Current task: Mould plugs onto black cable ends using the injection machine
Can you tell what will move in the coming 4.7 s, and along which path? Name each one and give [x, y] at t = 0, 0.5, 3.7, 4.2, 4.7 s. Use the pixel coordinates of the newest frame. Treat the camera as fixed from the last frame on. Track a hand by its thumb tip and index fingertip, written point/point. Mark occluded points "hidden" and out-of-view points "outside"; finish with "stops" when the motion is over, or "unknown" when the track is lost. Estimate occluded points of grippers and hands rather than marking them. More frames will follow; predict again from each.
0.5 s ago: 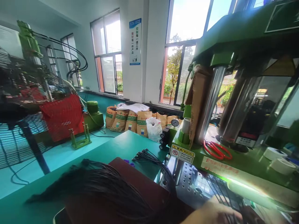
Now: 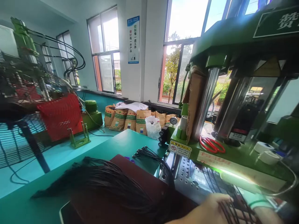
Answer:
black cable bunch with moulded plugs: [225, 200] outside hidden hidden hidden
black cable bunch with metal connectors: hidden hidden [229, 212] [229, 214] [221, 214]
metal connector holder bar: hidden outside hidden hidden [216, 183]
left hand: [231, 201]/[254, 218] outside [226, 192]/[229, 197] [207, 178]/[208, 178] [197, 176]/[198, 176]

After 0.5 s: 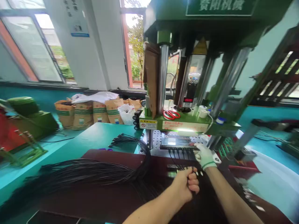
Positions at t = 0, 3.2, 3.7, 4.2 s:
metal connector holder bar: [178, 167] hidden hidden [179, 141]
left hand: [192, 168]/[194, 170] [185, 143]/[187, 146] [174, 140]/[175, 139] [168, 141]/[169, 141]

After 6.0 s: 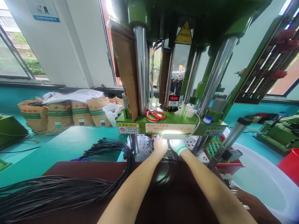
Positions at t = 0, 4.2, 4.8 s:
black cable bunch with metal connectors: [171, 158] [175, 169] [175, 169]
right hand: [167, 139]/[168, 136] outside outside

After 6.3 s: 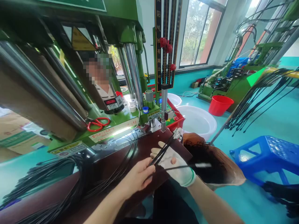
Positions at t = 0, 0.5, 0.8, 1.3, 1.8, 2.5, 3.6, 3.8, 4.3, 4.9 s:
black cable bunch with metal connectors: [160, 155] [154, 167] [155, 182] [159, 178] [160, 170] [162, 181] [144, 167] [150, 166] [154, 165] [152, 164]
left hand: [158, 165]/[153, 170] [151, 184]/[150, 191] [139, 195]/[145, 197] [154, 196]/[156, 204] [164, 167]/[166, 175] [165, 162]/[165, 168] [149, 160]/[147, 164] [155, 160]/[154, 164] [162, 162]/[156, 167] [156, 159]/[155, 165]
right hand: [173, 157]/[160, 144] [159, 164]/[154, 149] [154, 171]/[149, 165] [160, 158]/[153, 150] [159, 149]/[150, 141] [149, 169]/[141, 153] [167, 153]/[163, 151] [164, 155]/[158, 149] [164, 153]/[159, 148] [162, 156]/[159, 148]

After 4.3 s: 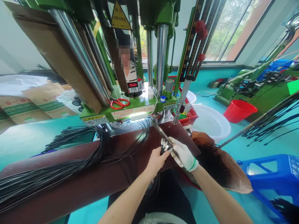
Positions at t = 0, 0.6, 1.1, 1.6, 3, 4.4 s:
black cable bunch with metal connectors: [164, 151] [162, 150] [161, 148] [161, 149] [156, 159] [156, 160]
left hand: [171, 150]/[165, 154] [167, 147]/[164, 151] [169, 145]/[164, 150] [168, 145]/[163, 151] [155, 139]/[153, 145] [154, 139]/[153, 146]

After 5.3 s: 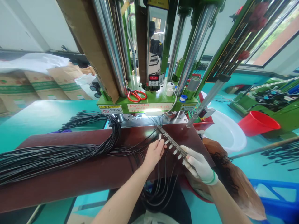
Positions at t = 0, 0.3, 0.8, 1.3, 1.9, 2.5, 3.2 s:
black cable bunch with metal connectors: [167, 164] [167, 162] [166, 162] [169, 164] [167, 146] [157, 144] [157, 144]
metal connector holder bar: [175, 144] [175, 144] [172, 144] [176, 146] [165, 129] [156, 130] [156, 130]
left hand: [163, 139]/[163, 147] [163, 142]/[158, 155] [164, 143]/[157, 153] [163, 144]/[161, 150] [146, 147]/[146, 152] [143, 126]/[144, 126] [142, 126]/[143, 129]
right hand: [187, 155]/[181, 146] [188, 154]/[181, 146] [188, 154]/[180, 148] [190, 157]/[185, 149] [176, 133]/[172, 133] [170, 123]/[167, 123] [169, 123]/[166, 123]

